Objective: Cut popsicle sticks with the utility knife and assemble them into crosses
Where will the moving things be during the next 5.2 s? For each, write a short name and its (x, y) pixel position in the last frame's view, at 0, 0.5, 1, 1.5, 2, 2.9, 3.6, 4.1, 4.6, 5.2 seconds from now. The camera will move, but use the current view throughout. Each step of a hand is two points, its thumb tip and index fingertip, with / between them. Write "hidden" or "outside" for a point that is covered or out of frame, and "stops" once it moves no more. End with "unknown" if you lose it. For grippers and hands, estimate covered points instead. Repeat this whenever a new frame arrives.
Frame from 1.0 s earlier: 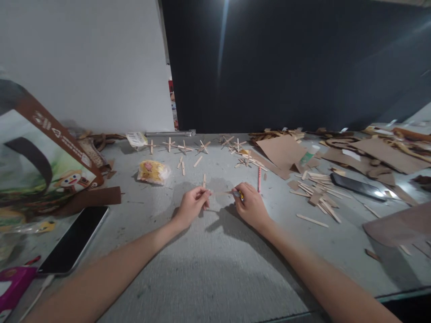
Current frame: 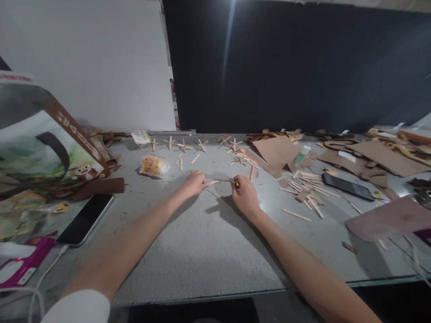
yellow utility knife: (236, 184) (235, 185) (209, 187) (203, 172) (215, 175) stops
wooden popsicle stick: (224, 180) (227, 181) (206, 191) (199, 194) (199, 194) (199, 194) (199, 194) (199, 194) (199, 194) hidden
wooden popsicle stick: (209, 183) (197, 186) (188, 178) (180, 170) (175, 173) (203, 186) (200, 185) stops
wooden popsicle stick: (181, 164) (181, 164) (181, 164) hidden hidden (202, 176) (197, 187) (197, 184) (196, 186) (196, 188)
left hand: (208, 185)/(203, 184) (200, 189)/(199, 193) (202, 192)/(202, 198) (182, 176)/(182, 181) (176, 178)/(178, 181) (201, 191)/(203, 196) (200, 188)/(201, 194) (197, 186)/(195, 187) (200, 188)/(194, 185) (200, 190)/(193, 184)
right hand: (233, 183)/(231, 185) (229, 180)/(229, 186) (208, 183)/(213, 191) (208, 176)/(210, 172) (182, 168)/(185, 164) (211, 182)/(208, 184) (205, 193)/(200, 191) (206, 189)/(203, 190) (205, 192)/(202, 193) (205, 194)/(201, 194)

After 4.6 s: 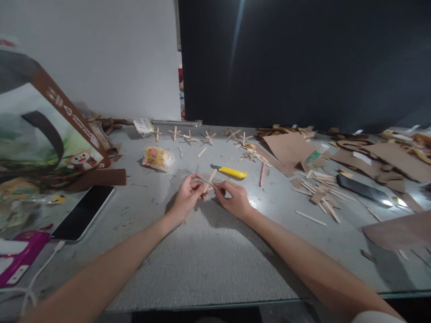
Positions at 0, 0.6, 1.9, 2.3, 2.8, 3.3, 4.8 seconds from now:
wooden popsicle stick: (211, 189) hidden (221, 167) (220, 168) (212, 180) (210, 184) (213, 182)
wooden popsicle stick: (207, 181) (206, 184) (210, 176) (204, 175) (207, 170) (205, 170) (207, 174)
left hand: (210, 184)/(202, 180) (209, 186)/(201, 179) (206, 185)/(204, 177) (206, 183)/(199, 176) (205, 182)/(201, 180) (204, 182)/(199, 179) (206, 184)/(200, 168)
right hand: (215, 188)/(211, 189) (215, 191)/(209, 190) (226, 171)/(223, 174) (225, 174)/(221, 174) (219, 181)/(217, 184) stops

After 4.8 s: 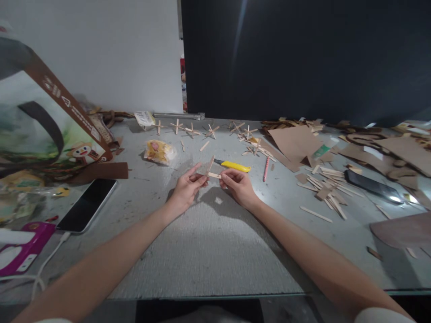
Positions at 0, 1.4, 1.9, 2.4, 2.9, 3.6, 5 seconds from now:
wooden popsicle stick: (204, 175) (209, 179) (209, 179) (209, 177) (210, 179) (214, 180) (216, 181)
wooden popsicle stick: (209, 168) (215, 171) (214, 172) (214, 171) (214, 173) (217, 179) (217, 179)
left hand: (208, 178)/(202, 162) (212, 182)/(212, 171) (215, 185)/(212, 170) (215, 184)/(210, 173) (217, 187)/(215, 175) (216, 183)/(217, 184) (210, 184)/(212, 186)

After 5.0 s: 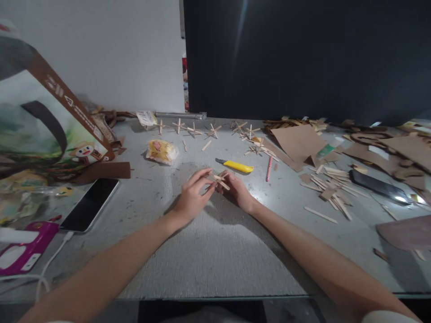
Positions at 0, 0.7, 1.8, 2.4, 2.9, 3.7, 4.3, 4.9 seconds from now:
wooden popsicle stick: (222, 183) (224, 185) (224, 194) (223, 197) (219, 193) (212, 192) (213, 186) (216, 180)
wooden popsicle stick: (219, 180) (220, 183) (219, 189) (217, 191) (216, 190) (213, 192) (216, 185) (216, 180)
wooden popsicle stick: (220, 179) (215, 189) (216, 197) (214, 198) (214, 192) (214, 195) (215, 185) (216, 179)
left hand: (213, 184)/(215, 186) (216, 177)/(215, 180) (218, 190)/(212, 197) (218, 190)/(216, 193) (218, 189)/(215, 190) (216, 181)/(211, 182) (213, 178)/(210, 167) (216, 179)/(216, 178)
right hand: (229, 175)/(220, 186) (225, 176)/(224, 184) (221, 182)/(220, 190) (219, 183)/(217, 180) (217, 186)/(218, 189) (216, 196)/(218, 194) (217, 188)/(218, 187) (217, 183)/(218, 182)

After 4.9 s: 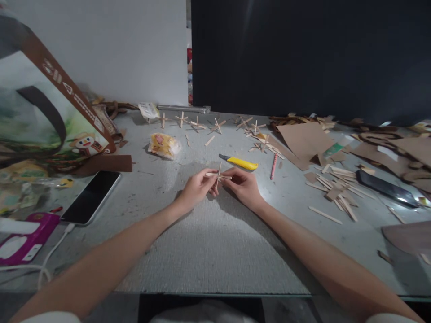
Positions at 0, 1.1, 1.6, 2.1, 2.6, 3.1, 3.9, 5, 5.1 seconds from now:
wooden popsicle stick: (219, 176) (219, 178) (220, 180) (221, 180) (223, 176) (224, 175) (220, 173) (212, 170) (211, 170)
wooden popsicle stick: (220, 176) (220, 175) (221, 176) (222, 176) (224, 175) (225, 174) (223, 174) (212, 170) (211, 171)
left hand: (220, 175)/(220, 174) (219, 175)/(222, 177) (218, 176)/(222, 178) (219, 177)/(222, 178) (223, 177)/(216, 169) (223, 177)/(215, 171) (222, 178)/(215, 171) (214, 171)/(205, 175) (215, 172)/(206, 176)
right hand: (220, 179)/(221, 178) (221, 180)/(224, 185) (223, 180)/(223, 183) (223, 179)/(223, 182) (224, 175)/(226, 180) (225, 174)/(226, 178) (228, 172)/(226, 174) (217, 180)/(221, 183) (221, 176)/(222, 183)

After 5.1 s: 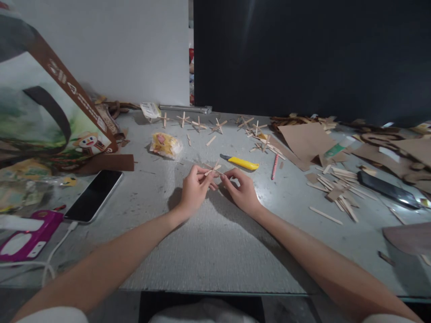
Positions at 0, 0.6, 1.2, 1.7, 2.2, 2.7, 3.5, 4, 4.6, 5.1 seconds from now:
wooden popsicle stick: (213, 170) (221, 171) (219, 167) (225, 169) stops
wooden popsicle stick: (213, 170) (221, 171) (218, 169) (222, 171) stops
wooden popsicle stick: (213, 170) (221, 171) (217, 168) (221, 168) stops
left hand: (217, 171)/(208, 175) (212, 170)/(214, 170) (211, 168)/(208, 179) (215, 174)/(217, 179) (217, 175)/(220, 178) (220, 178)/(217, 178) (222, 180)/(221, 173) stops
right hand: (222, 176)/(223, 182) (232, 168)/(230, 178) (235, 168)/(228, 175) (223, 178)/(220, 178) stops

